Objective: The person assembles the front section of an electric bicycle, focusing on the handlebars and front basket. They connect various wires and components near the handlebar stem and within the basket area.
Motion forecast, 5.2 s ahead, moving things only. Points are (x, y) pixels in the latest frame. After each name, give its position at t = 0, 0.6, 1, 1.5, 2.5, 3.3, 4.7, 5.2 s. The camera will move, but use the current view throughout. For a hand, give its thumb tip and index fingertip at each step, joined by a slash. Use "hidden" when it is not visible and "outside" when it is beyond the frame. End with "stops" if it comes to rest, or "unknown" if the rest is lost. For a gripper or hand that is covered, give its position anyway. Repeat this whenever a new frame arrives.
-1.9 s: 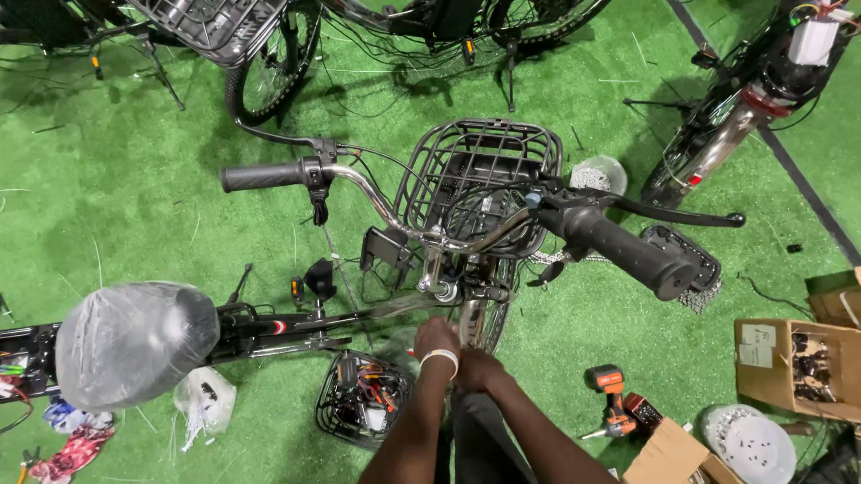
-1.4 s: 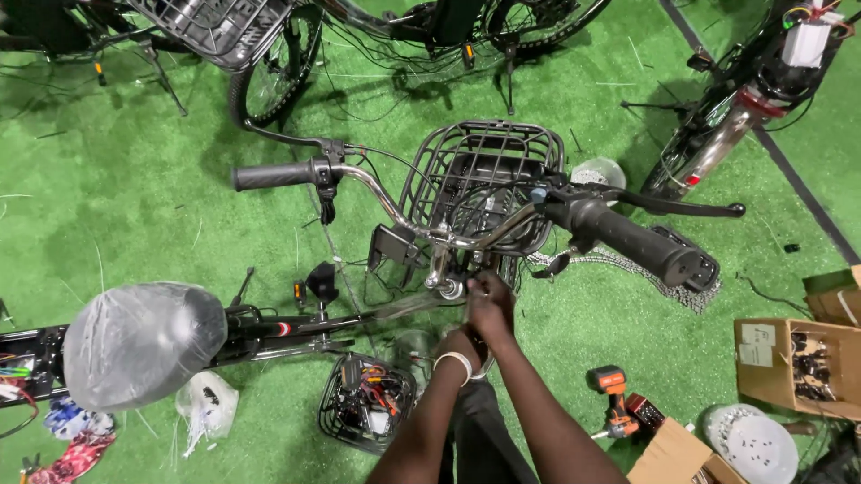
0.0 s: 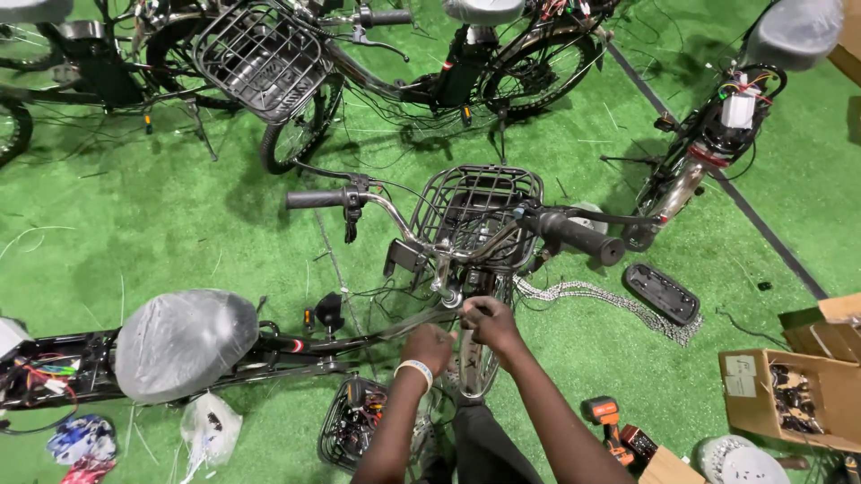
bunch of thin black cables: (451, 320) (403, 362) (440, 335) (449, 320) (495, 228) (499, 217) (524, 188) (515, 193)
left hand: (458, 344)/(461, 356) (385, 329)/(381, 312) (404, 366)/(409, 359) (384, 363)/(384, 360) (473, 221)/(471, 203) (468, 227)/(465, 209) (525, 182)/(512, 179) (513, 192)/(499, 186)
right hand: (465, 304)/(466, 305) (424, 367)/(409, 381) (507, 301)/(494, 298) (525, 287)/(535, 280) (525, 217)/(547, 200) (542, 220)/(562, 187) (532, 181)/(532, 184) (537, 220)/(531, 198)

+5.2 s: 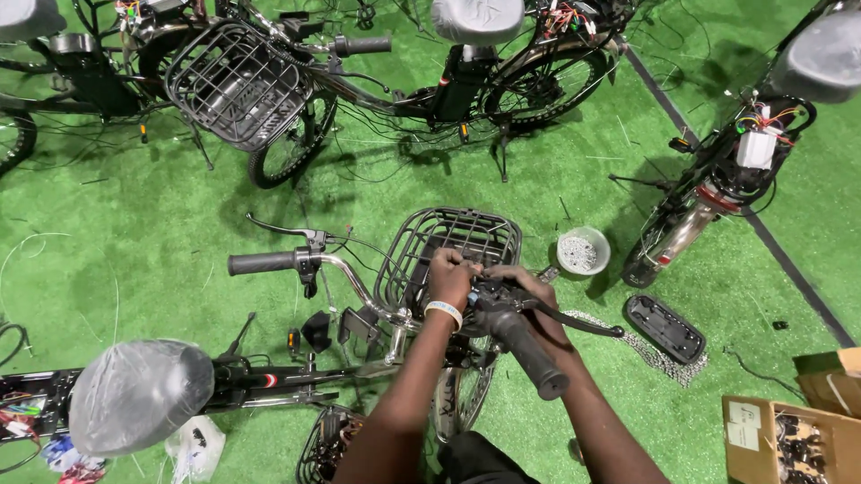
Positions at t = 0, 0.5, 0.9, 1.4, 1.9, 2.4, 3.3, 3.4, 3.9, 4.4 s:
bunch of thin black cables: (475, 272) (474, 278) (453, 291) (463, 379) (470, 418) (457, 469) outside outside outside outside
left hand: (474, 267)/(460, 260) (462, 272)/(466, 282) (430, 295)/(431, 279) (439, 366)/(467, 357) (481, 461)/(474, 478) (472, 475)/outside outside outside outside outside
right hand: (495, 308)/(493, 278) (486, 289)/(490, 269) (477, 340)/(487, 313) (453, 435)/(467, 446) (478, 417)/(460, 391) outside/(435, 440) outside/(468, 483) outside outside outside

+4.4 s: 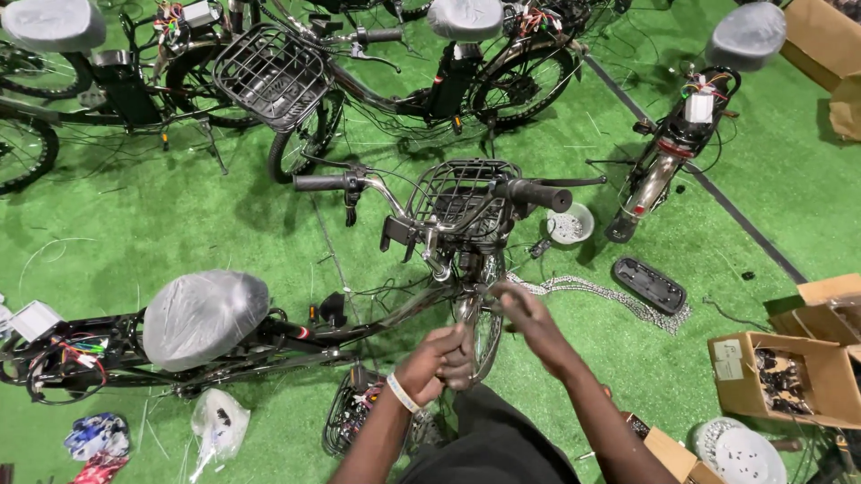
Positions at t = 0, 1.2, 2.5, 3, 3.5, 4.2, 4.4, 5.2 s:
bunch of thin black cables: (478, 316) (507, 296) (456, 245) (456, 250) (461, 291) (457, 311) (450, 313) (445, 322)
left hand: (463, 325)/(464, 351) (497, 353)/(504, 354) (456, 266)/(454, 246) (459, 255)/(448, 248) (450, 286)/(449, 263) (456, 389)/(461, 393) (449, 339)/(456, 351) (425, 377)/(436, 378)
right hand: (504, 298)/(490, 287) (539, 260)/(530, 254) (455, 243)/(457, 244) (452, 253)/(451, 251) (476, 335)/(474, 337) (452, 283)/(449, 284) (444, 309)/(446, 318) (456, 290)/(441, 298)

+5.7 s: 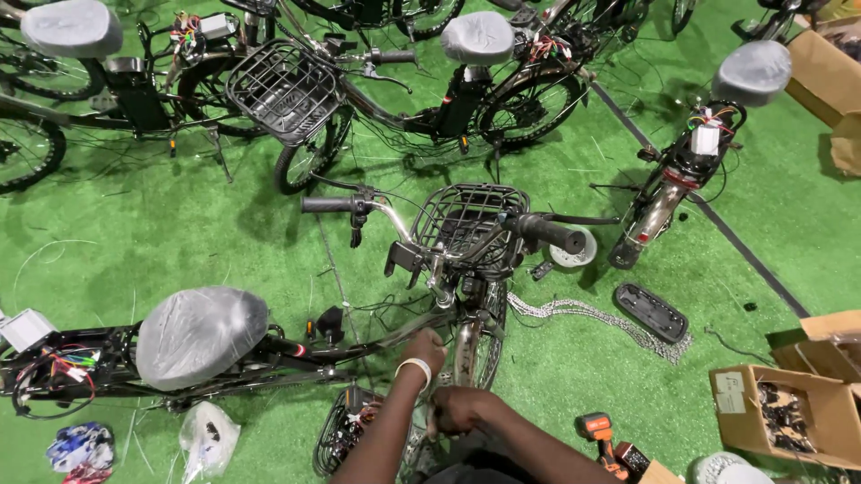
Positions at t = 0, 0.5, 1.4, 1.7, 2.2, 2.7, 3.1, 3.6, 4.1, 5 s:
bunch of thin black cables: (437, 370) (452, 324) (466, 235) (467, 235) (470, 218) (467, 231) (475, 265) (521, 266) (580, 206) (543, 319)
left hand: (445, 350)/(440, 347) (433, 364)/(432, 361) (464, 256)/(450, 234) (461, 260)/(452, 234) (470, 256)/(456, 230) (460, 253)/(459, 237) (455, 286)/(455, 248) (536, 279)/(532, 270) (613, 208)/(594, 204) (529, 344)/(539, 337)
right hand: (444, 425)/(436, 435) (465, 301)/(473, 296) (459, 237)/(464, 231) (494, 219)/(479, 218) (460, 196)/(458, 200) (461, 223)/(468, 222) (486, 275)/(496, 262) (523, 261)/(531, 248) (527, 231)/(510, 221) (596, 296)/(592, 290)

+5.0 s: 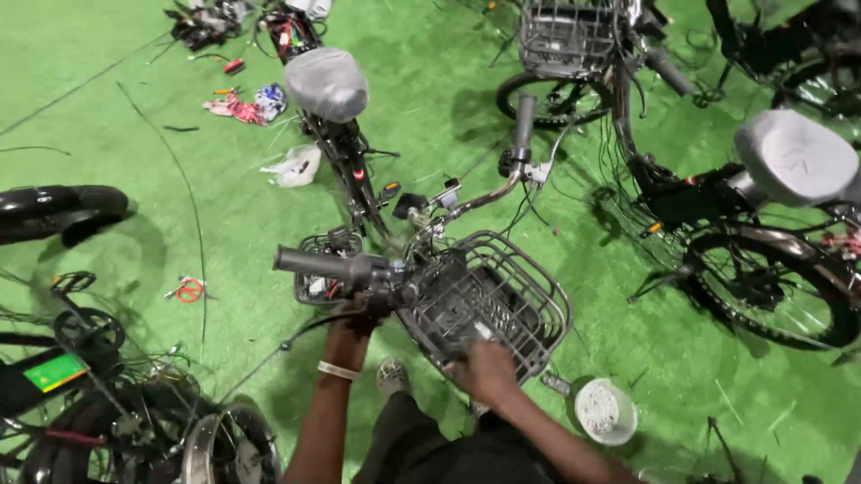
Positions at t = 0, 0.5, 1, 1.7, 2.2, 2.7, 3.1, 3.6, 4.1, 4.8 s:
black wire basket lid: (491, 302) (483, 319) (463, 296) (487, 267) (487, 267) (496, 271) (445, 341) stops
black spiral cable wrap: hidden hidden hidden hidden (488, 333) (492, 324) (587, 310) (583, 305) (531, 303) (515, 293)
bunch of thin black cables: (383, 298) (374, 321) (400, 327) (411, 314) (419, 312) (423, 314) (424, 313) (430, 304) stops
left hand: (353, 293)/(368, 304) (336, 301)/(341, 303) (421, 323)/(409, 296) (429, 310)/(418, 305) (422, 319)/(429, 313) (426, 316)/(424, 305) (435, 316)/(428, 313) (490, 331)/(473, 324) (457, 302)/(467, 296) (443, 324)/(442, 309)
right hand: (452, 366)/(462, 364) (444, 376)/(446, 357) (418, 342)/(420, 330) (507, 335)/(499, 310) (488, 361)/(490, 339) (493, 346)/(486, 340) (600, 266)/(589, 278) (600, 244)/(584, 257) (550, 243)/(534, 254) (572, 246)/(561, 243)

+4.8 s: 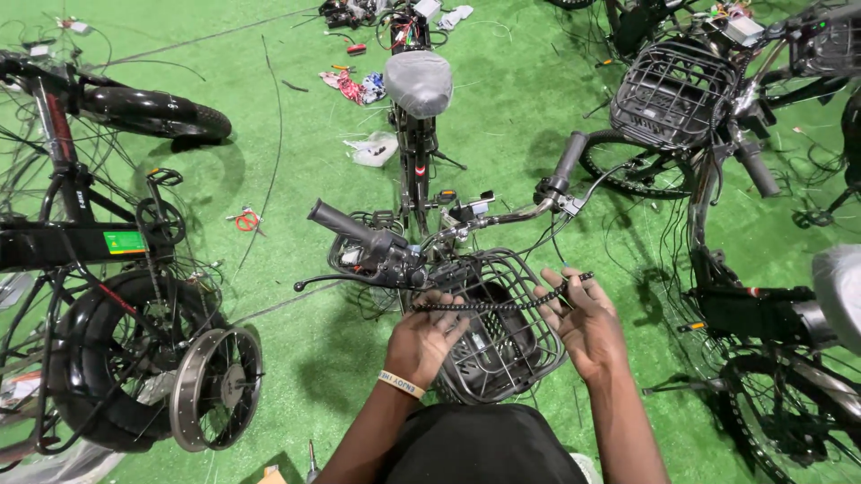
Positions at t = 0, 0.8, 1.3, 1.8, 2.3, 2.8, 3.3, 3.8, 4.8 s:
black electric bicycle with chrome handlebar: (449, 237) (449, 237) (445, 235) (429, 240) stops
black spiral cable wrap: (506, 305) (481, 261) (504, 234) (494, 300) (505, 293) (472, 254) (429, 274) (410, 265) (396, 274)
bunch of thin black cables: (424, 282) (431, 267) (413, 273) (377, 261) (397, 262) (413, 271) (407, 271) (388, 268) (384, 270)
left hand: (432, 310)/(436, 295) (446, 254)/(423, 257) (420, 272)/(425, 274) (380, 263)/(385, 259) (414, 261)/(428, 261) (413, 275)/(426, 284) (406, 270)/(415, 261) (365, 272)/(390, 254) (391, 274)/(387, 283)
right hand: (573, 280)/(565, 275) (488, 274)/(494, 263) (490, 228)/(493, 225) (480, 246)/(488, 251) (481, 238)/(490, 244) (465, 247)/(443, 233) (434, 288)/(435, 276) (414, 259)/(410, 263) (385, 261)/(395, 265)

